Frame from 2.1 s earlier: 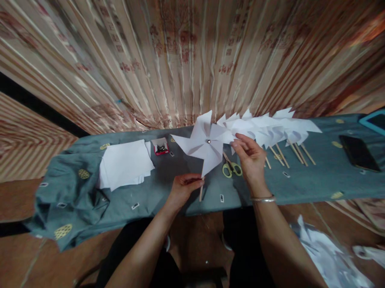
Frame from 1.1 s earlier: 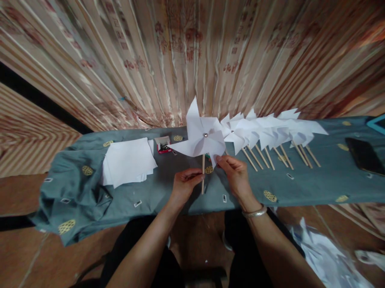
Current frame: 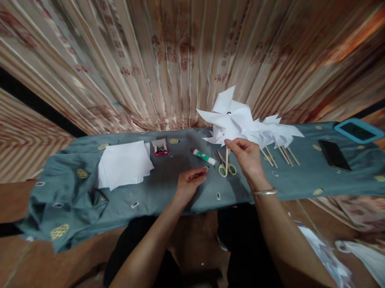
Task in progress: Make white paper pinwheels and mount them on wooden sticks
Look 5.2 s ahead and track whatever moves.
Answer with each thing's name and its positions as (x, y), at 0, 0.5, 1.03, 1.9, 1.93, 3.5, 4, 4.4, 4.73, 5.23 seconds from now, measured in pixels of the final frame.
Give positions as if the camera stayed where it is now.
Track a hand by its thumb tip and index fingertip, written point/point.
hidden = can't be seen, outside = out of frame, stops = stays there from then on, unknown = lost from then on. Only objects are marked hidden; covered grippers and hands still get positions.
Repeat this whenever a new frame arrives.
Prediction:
white paper pinwheel on a wooden stick: (229, 114) (217, 134) (217, 137) stops
black smartphone: (334, 155) (334, 155) (334, 155) (334, 155) (334, 155) hidden hidden hidden (153, 174) (158, 180)
left hand: (207, 177)/(206, 171) (204, 179)/(204, 174) (205, 179)/(205, 174) (204, 180)/(205, 175) (203, 180)/(205, 175) (200, 186)/(204, 186) (206, 186)/(211, 185) (216, 190)/(221, 184) (161, 169)/(170, 155) (158, 167)/(169, 165)
right hand: (225, 141)/(229, 151) (220, 150)/(224, 157) (221, 152)/(224, 158) (234, 164)/(236, 168) (236, 166)/(238, 170) unknown

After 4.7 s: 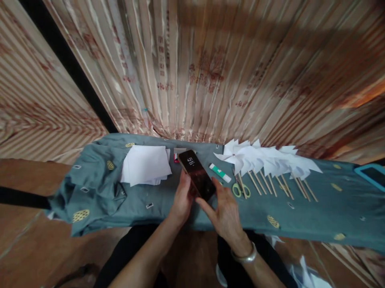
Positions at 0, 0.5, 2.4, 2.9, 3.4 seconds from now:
black smartphone: (197, 174) (195, 181) (205, 183) (210, 185) (210, 186)
left hand: (188, 173)/(194, 163) (182, 172)/(189, 172) unknown
right hand: (198, 198)/(211, 178) (206, 191)/(199, 192) (199, 202)/(201, 200) (202, 203)/(201, 198) (208, 195)/(203, 198)

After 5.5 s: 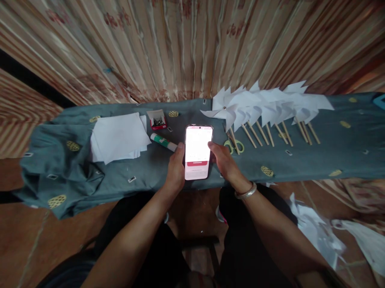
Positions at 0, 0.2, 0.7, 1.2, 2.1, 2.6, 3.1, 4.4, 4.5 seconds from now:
black smartphone: (198, 152) (198, 152) (199, 153) (191, 149) stops
right hand: (207, 141)/(202, 154) (207, 140)/(200, 153) (206, 141)/(197, 150) (202, 149)/(197, 152) unknown

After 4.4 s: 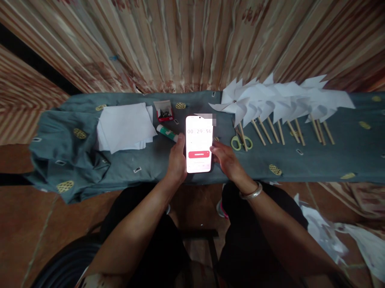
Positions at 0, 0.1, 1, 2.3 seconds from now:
left hand: (183, 132)/(193, 132) (181, 130)/(191, 130) (175, 128)/(189, 130) (178, 129)/(190, 130)
right hand: (208, 147)/(200, 149) (208, 148)/(199, 148) (204, 157)/(196, 148) (205, 153)/(198, 148)

